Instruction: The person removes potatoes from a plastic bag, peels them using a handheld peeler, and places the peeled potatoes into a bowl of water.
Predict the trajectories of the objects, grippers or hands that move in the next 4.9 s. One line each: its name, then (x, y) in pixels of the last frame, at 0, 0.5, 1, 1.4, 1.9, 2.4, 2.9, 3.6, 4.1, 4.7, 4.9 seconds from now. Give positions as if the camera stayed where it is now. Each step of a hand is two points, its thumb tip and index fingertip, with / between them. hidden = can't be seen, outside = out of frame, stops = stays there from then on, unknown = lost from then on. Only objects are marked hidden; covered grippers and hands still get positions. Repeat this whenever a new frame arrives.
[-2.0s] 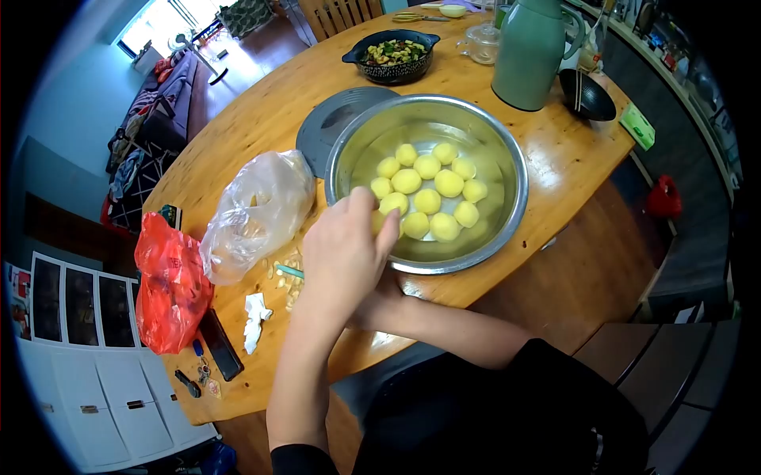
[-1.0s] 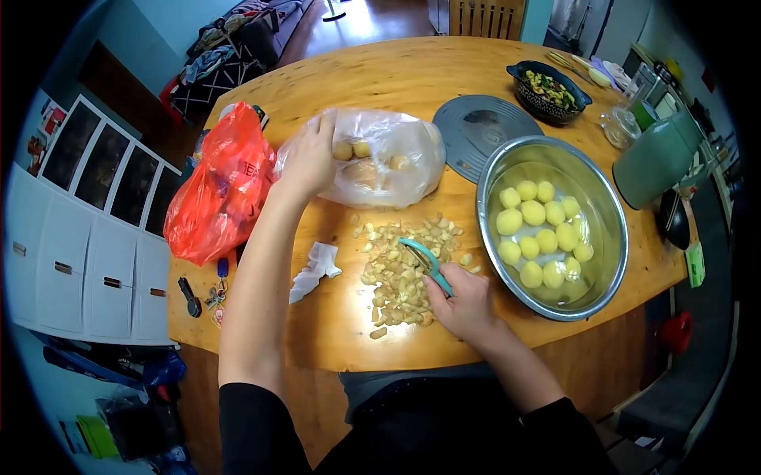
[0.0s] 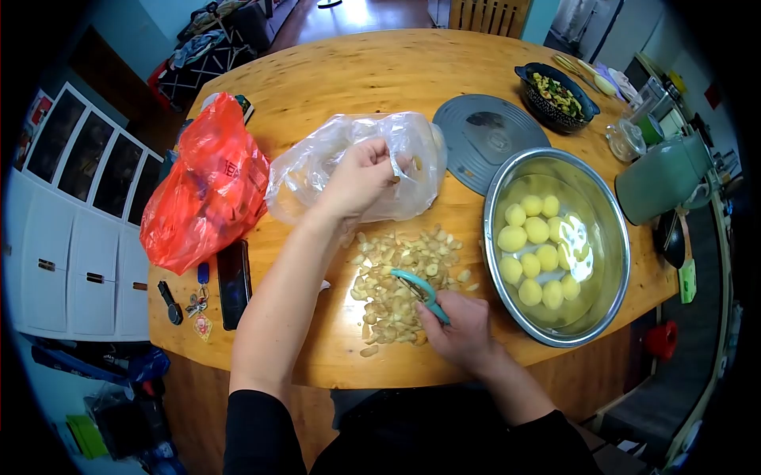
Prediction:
small round potato: hidden hidden (349, 256) (356, 327) (368, 323) (363, 320) (363, 314) (361, 312) (357, 324) (362, 315) (357, 312)
teal handheld peeler: (423, 292) (422, 293) (435, 289) (401, 318) (382, 335) (404, 312) (381, 314) (385, 309) (400, 297) (374, 316) (401, 291)
left hand: (405, 163)/(408, 161) (429, 193)/(424, 176) (357, 267)/(351, 228) (331, 304)/(361, 305) (335, 303)/(358, 307) (335, 299)/(352, 306) (336, 304)/(347, 303) (335, 294)/(353, 297) (325, 303)/(355, 300) (339, 288)/(371, 305) (329, 288)/(367, 301)
right hand: (422, 308)/(433, 308) (421, 308)/(433, 309) (421, 311)/(433, 307) (407, 341)/(415, 334) (401, 357)/(410, 354) (416, 340)/(427, 336) (399, 341)/(407, 339) (397, 337)/(409, 334) (411, 326)/(420, 324) (394, 337)/(406, 334) (411, 320)/(421, 320)

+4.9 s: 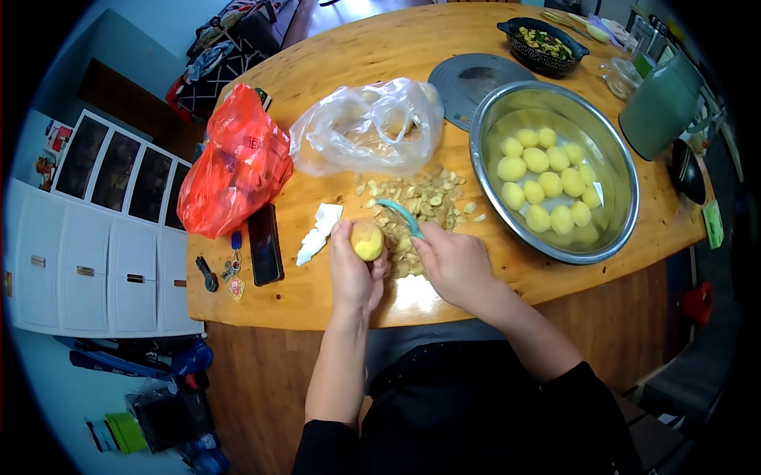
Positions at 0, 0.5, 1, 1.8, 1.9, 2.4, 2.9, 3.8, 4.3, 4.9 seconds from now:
teal handheld peeler: (403, 216) (376, 242) (378, 232) (373, 236) (378, 229) (400, 216) (384, 224) (397, 212) (397, 217) (379, 236)
left hand: (340, 221)/(375, 230) (347, 221)/(379, 232) (350, 216)/(371, 226) (340, 218)/(371, 224) (340, 219)/(370, 224) (335, 214)/(365, 216) (340, 220)/(360, 225) stops
right hand: (415, 243)/(426, 243) (401, 260)/(411, 256) (398, 256)/(411, 254) (394, 261)/(406, 257) (400, 253)/(410, 251) (410, 238)/(423, 238) (401, 248)/(413, 246) (409, 240)/(422, 242) (410, 241)/(422, 241) (404, 255)/(416, 253)

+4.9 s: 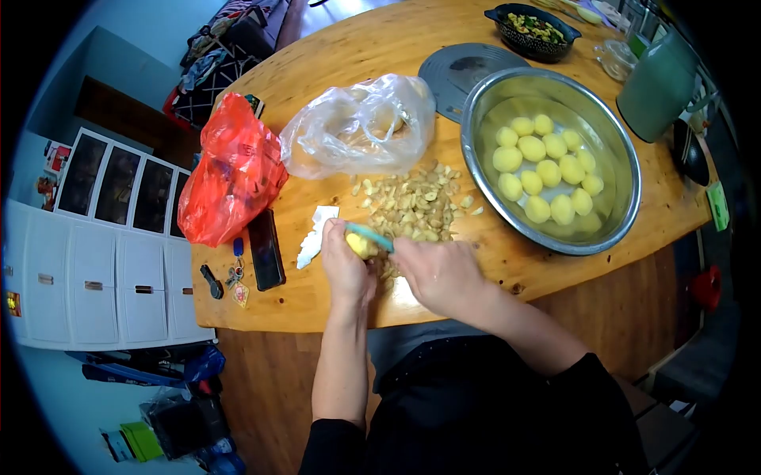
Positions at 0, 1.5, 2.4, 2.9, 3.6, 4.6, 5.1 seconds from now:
small round potato: (360, 242) (366, 233) (354, 229) (363, 234) (366, 227) (356, 228) (356, 232)
teal handheld peeler: (373, 236) (375, 229) (392, 205) (370, 227) (384, 206) (391, 208) (376, 224)
left hand: (335, 220)/(350, 226) (337, 213)/(356, 218) (326, 213)/(353, 214) (341, 212)/(369, 224) (328, 210)/(353, 211) (332, 206)/(362, 213) (331, 212)/(344, 221)
right hand: (400, 254)/(411, 252) (393, 253)/(406, 252) (405, 230)/(417, 230) (395, 245)/(407, 243) (381, 237)/(396, 231) (399, 230)/(410, 233) (395, 249)/(408, 247)

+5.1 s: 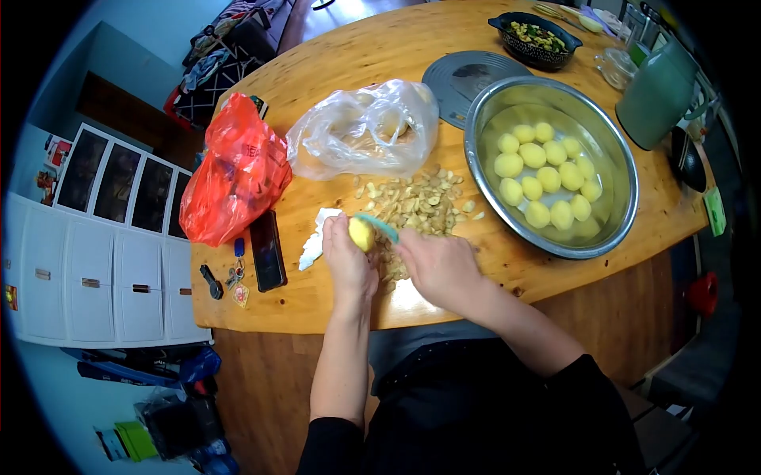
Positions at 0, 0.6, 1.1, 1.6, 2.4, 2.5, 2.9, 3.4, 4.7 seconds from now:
teal handheld peeler: (380, 227) (375, 234) (395, 213) (397, 209) (396, 218) (392, 216) (384, 211) (368, 237) (376, 226)
left hand: (336, 214)/(349, 223) (344, 214)/(366, 222) (342, 212)/(363, 211) (339, 214)/(356, 218) (331, 219)/(361, 213) (326, 223)/(354, 214) (332, 228)/(366, 220) (333, 226)/(360, 220) (324, 222)/(348, 220)
right hand: (399, 251)/(411, 249) (393, 259)/(406, 256) (407, 239)/(419, 240) (408, 238)/(420, 239) (399, 241)/(412, 244) (389, 243)/(400, 243) (382, 245)/(393, 233) (387, 259)/(398, 256) (392, 250)/(405, 253)

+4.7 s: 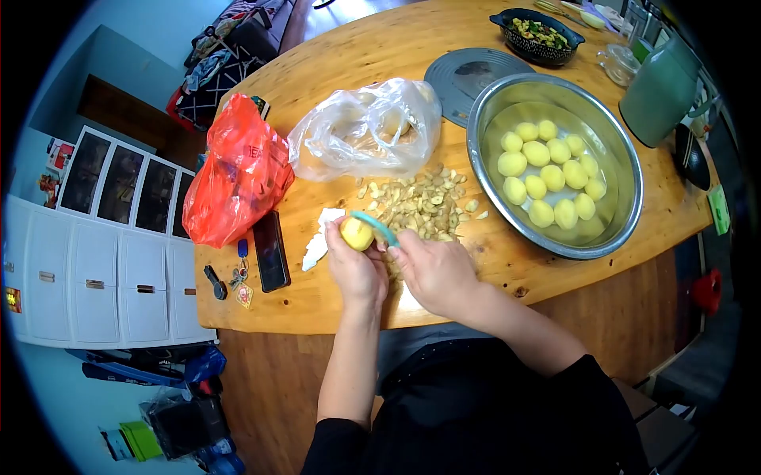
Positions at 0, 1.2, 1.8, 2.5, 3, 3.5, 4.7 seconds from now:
teal handheld peeler: (378, 227) (389, 214) (390, 212) (384, 220) (384, 219) (402, 204) (401, 205)
left hand: (326, 222)/(350, 221) (316, 219)/(346, 214) (324, 216)/(357, 216) (333, 216)/(361, 218) (334, 214)/(356, 213) (316, 215)/(344, 209) (339, 213)/(363, 219)
right hand: (395, 251)/(408, 253) (403, 239)/(415, 240) (403, 242)/(417, 243) (402, 245)/(415, 243) (403, 243)/(416, 242) (414, 229)/(423, 232) (415, 232)/(427, 232)

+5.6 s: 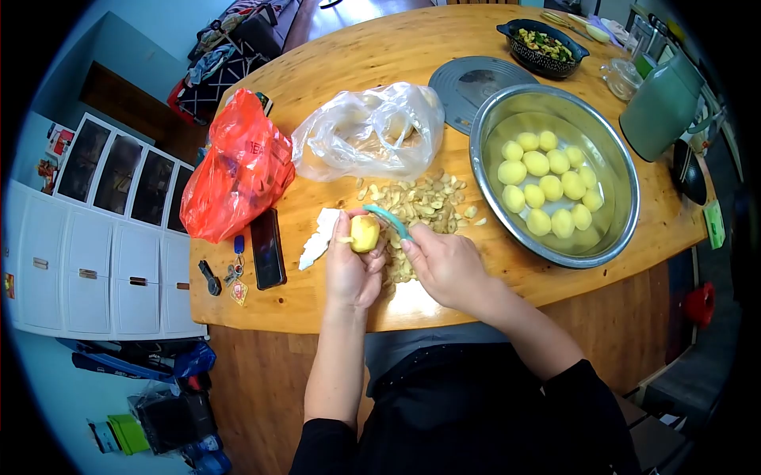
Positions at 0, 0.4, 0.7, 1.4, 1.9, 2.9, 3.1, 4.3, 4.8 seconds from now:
small round potato: (364, 233) (364, 238) (361, 236) (364, 238) (368, 235) (451, 208) (540, 189) hidden hidden
teal handheld peeler: (391, 220) (373, 242) (400, 215) (377, 237) (394, 218) (382, 210) (381, 209) (442, 178) (457, 164)
left hand: (336, 213)/(362, 216) (332, 217)/(357, 219) (335, 214)/(353, 217) (341, 219)/(365, 225) (351, 215)/(359, 221) (458, 185)/(455, 184) (554, 195)/(540, 176) (379, 268)/(373, 264) (367, 219)/(370, 212)
right hand: (406, 245)/(420, 247) (395, 262)/(408, 261) (411, 241)/(423, 245) (394, 264)/(407, 262) (382, 252)/(403, 251) (423, 239)/(427, 236) (423, 236)/(426, 224) (421, 198)/(421, 178) (408, 191)/(428, 204)

